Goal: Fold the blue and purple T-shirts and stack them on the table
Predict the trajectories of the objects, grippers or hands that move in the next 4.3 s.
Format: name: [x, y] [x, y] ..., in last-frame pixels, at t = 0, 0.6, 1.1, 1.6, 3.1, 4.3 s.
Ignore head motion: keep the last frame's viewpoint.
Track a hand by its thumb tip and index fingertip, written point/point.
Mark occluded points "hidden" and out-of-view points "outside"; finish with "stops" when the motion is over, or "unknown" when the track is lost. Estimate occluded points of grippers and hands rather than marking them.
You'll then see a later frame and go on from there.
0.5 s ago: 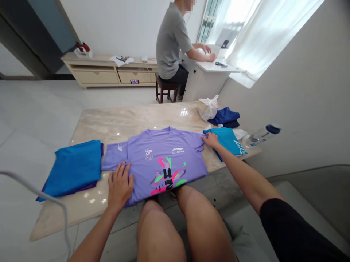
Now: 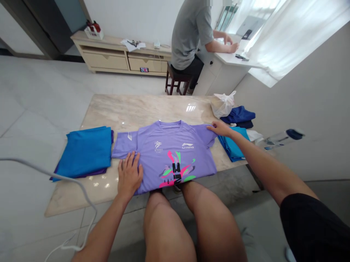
right hand: [205, 128]/[211, 130] [213, 127]/[214, 126] [210, 137]/[212, 135] [216, 133]/[220, 136] [208, 159]/[202, 153] [205, 147]/[203, 141]

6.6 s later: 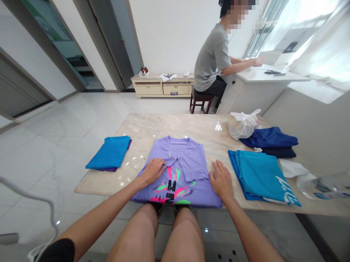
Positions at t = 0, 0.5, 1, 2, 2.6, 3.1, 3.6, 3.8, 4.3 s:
light purple T-shirt: [178, 170] [178, 171] [178, 171] [176, 169] [170, 177] [172, 175] [172, 172] [174, 163] [169, 166]
left hand: [166, 166]/[165, 167] [165, 162]/[167, 152] [160, 172]/[162, 161] [165, 155]/[166, 146] [156, 179]/[160, 168] [154, 158]/[150, 157] [160, 148]/[156, 146] [157, 126]/[154, 126] [148, 154]/[151, 147]
right hand: [212, 171]/[212, 162] [212, 171]/[213, 162] [210, 178]/[213, 168] [180, 155]/[183, 147] [182, 178]/[183, 168] [196, 160]/[200, 157] [191, 153]/[194, 151] [193, 130]/[197, 130] [196, 156]/[194, 151]

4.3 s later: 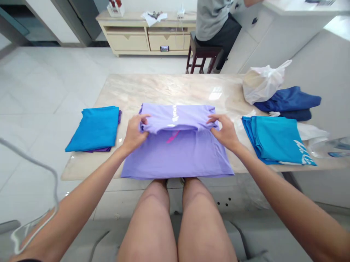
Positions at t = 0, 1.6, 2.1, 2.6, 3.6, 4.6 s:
left hand: [148, 128]/[151, 119] outside outside outside/[144, 237] outside/[161, 243] outside/[153, 254]
right hand: [209, 126]/[206, 120] outside unknown

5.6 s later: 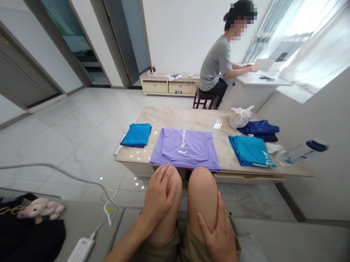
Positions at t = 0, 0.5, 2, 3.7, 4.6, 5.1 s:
light purple T-shirt: [186, 148] [186, 148] [186, 148] [181, 149] [184, 151] [177, 151]
left hand: [172, 182]/[174, 167] [171, 182]/[173, 166] [155, 186]/[156, 170] [217, 164]/[210, 154] [209, 156]/[209, 156] [181, 150]/[182, 150]
right hand: [200, 211]/[220, 193] [202, 212]/[221, 194] [194, 166]/[199, 169] [223, 148]/[221, 150] [203, 138]/[208, 138] [185, 131]/[187, 132]

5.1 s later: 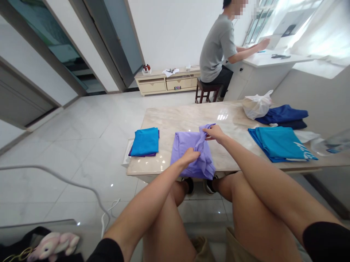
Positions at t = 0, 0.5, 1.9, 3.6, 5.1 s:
light purple T-shirt: [192, 153] [190, 154] [189, 155] [199, 150] hidden
left hand: [200, 153]/[201, 153] [191, 157]/[189, 155] [188, 148]/[181, 147] [188, 147]/[182, 147] unknown
right hand: [200, 131]/[203, 131] [192, 134]/[193, 132] [200, 149]/[204, 149] [216, 141]/[218, 140] [251, 225]/[255, 209]

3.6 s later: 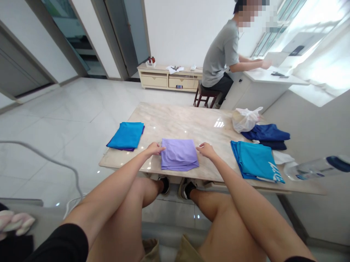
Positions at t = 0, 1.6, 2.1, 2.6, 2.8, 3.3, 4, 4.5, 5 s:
light purple T-shirt: [179, 154] hidden [118, 127] [128, 134] stops
right hand: [197, 148]/[199, 148] [193, 238]/[193, 225] unknown

